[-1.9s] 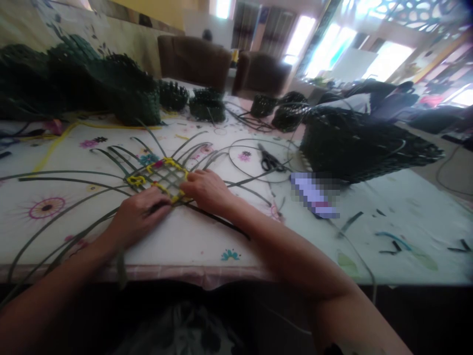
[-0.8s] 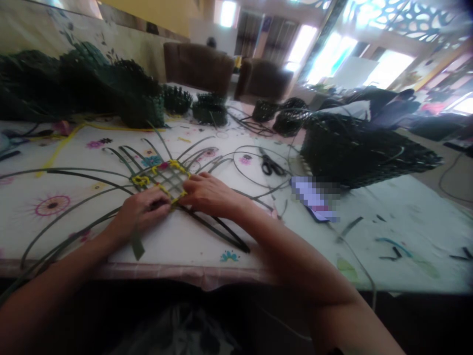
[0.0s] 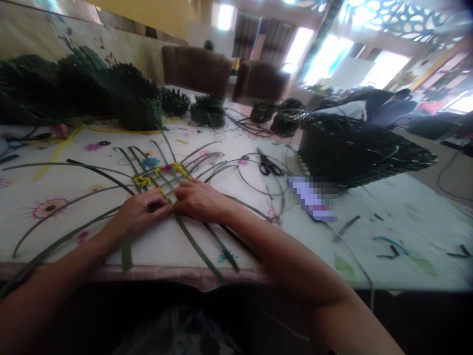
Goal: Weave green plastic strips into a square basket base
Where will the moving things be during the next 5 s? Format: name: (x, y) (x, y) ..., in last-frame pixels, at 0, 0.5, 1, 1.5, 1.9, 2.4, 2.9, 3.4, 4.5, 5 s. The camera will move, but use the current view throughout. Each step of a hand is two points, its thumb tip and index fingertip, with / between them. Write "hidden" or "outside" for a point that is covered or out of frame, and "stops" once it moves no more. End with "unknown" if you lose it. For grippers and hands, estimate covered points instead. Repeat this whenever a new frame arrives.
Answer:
left hand: (172, 205)/(162, 213) (173, 208)/(162, 215) (172, 207)/(164, 213) (171, 207)/(162, 215) (171, 208)/(163, 213) (172, 209)/(166, 211) (171, 206)/(168, 214) (171, 199)/(171, 203) (130, 241)/(150, 226) (95, 194)/(99, 190)
right hand: (175, 210)/(176, 214) (184, 217)/(180, 214) (202, 248)/(196, 240) (220, 272)/(193, 246) (190, 253)/(188, 234) (186, 216)/(189, 223) (159, 205)/(163, 211) (183, 201)/(177, 206) (178, 210)/(182, 215) (173, 206)/(174, 210)

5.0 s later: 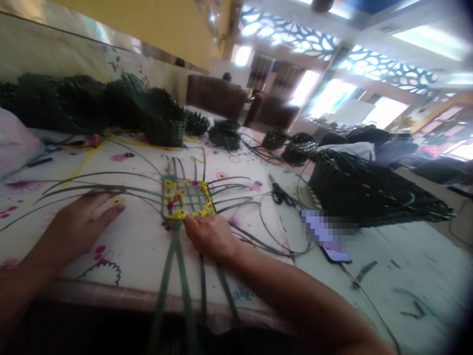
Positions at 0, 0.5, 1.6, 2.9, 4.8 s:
left hand: (120, 207)/(120, 201) (171, 225)/(174, 218) (175, 220)/(175, 221) (182, 217)/(178, 220) (162, 207)/(157, 212)
right hand: (190, 227)/(189, 231) (176, 226)/(177, 227) (186, 222)/(184, 224) (199, 214)/(192, 215) (249, 154)/(241, 156)

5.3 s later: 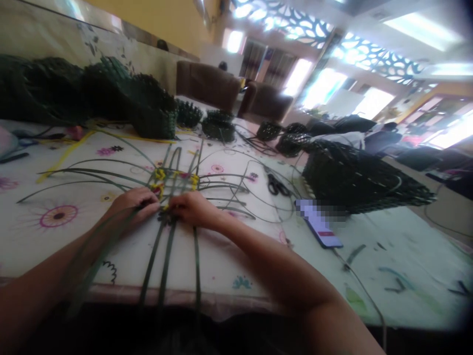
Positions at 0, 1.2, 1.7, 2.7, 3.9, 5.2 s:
right hand: (176, 211)/(169, 214) (169, 211)/(170, 216) (171, 213)/(167, 217) (154, 258)/(149, 255) (182, 234)/(197, 225) (174, 211)/(177, 213)

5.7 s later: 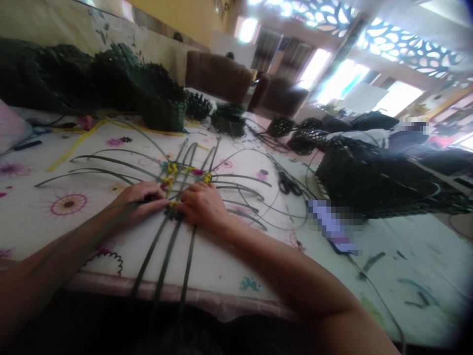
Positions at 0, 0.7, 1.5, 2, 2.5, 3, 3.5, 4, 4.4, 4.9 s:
left hand: (168, 200)/(161, 204) (169, 197)/(159, 203) (169, 202)/(165, 202) (170, 202)/(169, 198) (170, 201)/(170, 201) (168, 202)/(168, 202) (170, 202)/(168, 202) (143, 202)/(149, 194) (167, 206)/(168, 203) (183, 205)/(184, 206)
right hand: (173, 208)/(180, 207) (176, 205)/(176, 209) (178, 208)/(175, 207) (178, 206)/(176, 206) (190, 207)/(188, 210) (183, 209)/(186, 209) (180, 207)/(176, 206) (185, 207)/(178, 207) (187, 209)/(182, 212) (189, 209)/(185, 211)

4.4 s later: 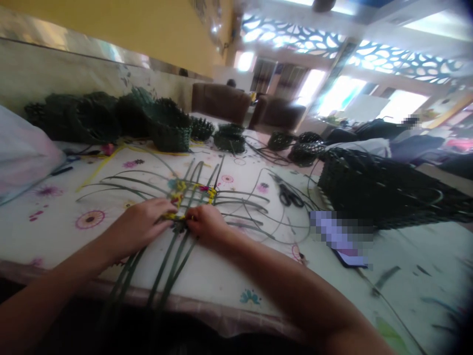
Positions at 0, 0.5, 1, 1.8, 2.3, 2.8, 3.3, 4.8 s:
left hand: (173, 219)/(174, 217) (187, 218)/(189, 220) (187, 216)/(185, 218) (186, 218)/(187, 217) (188, 220)/(189, 221) (188, 224)/(192, 220) (191, 223)/(189, 225) (195, 222)/(187, 226)
right hand: (191, 222)/(186, 225) (193, 222)/(190, 225) (193, 222)/(189, 224) (195, 221)/(190, 223) (195, 219)/(191, 214) (195, 218)/(196, 213) (202, 219)/(200, 219) (194, 221)/(202, 227)

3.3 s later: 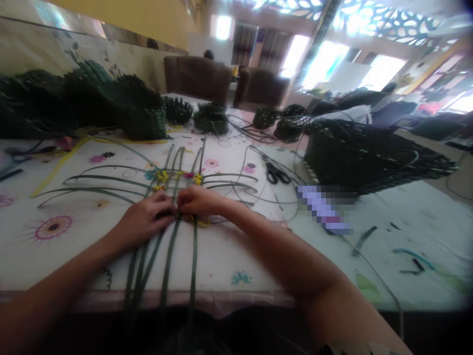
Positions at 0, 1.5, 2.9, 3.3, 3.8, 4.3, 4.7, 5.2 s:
left hand: (174, 215)/(174, 217) (178, 214)/(171, 219) (178, 211)/(178, 215) (177, 206)/(168, 218) (175, 202)/(172, 215) (175, 201)/(173, 214) (173, 200)/(165, 213) (175, 202)/(163, 214)
right hand: (185, 209)/(182, 210) (177, 213)/(186, 218) (172, 209)/(182, 213) (204, 261)/(229, 252) (218, 210)/(209, 191) (184, 190)/(174, 176) (182, 213)/(183, 216) (176, 224)/(179, 222)

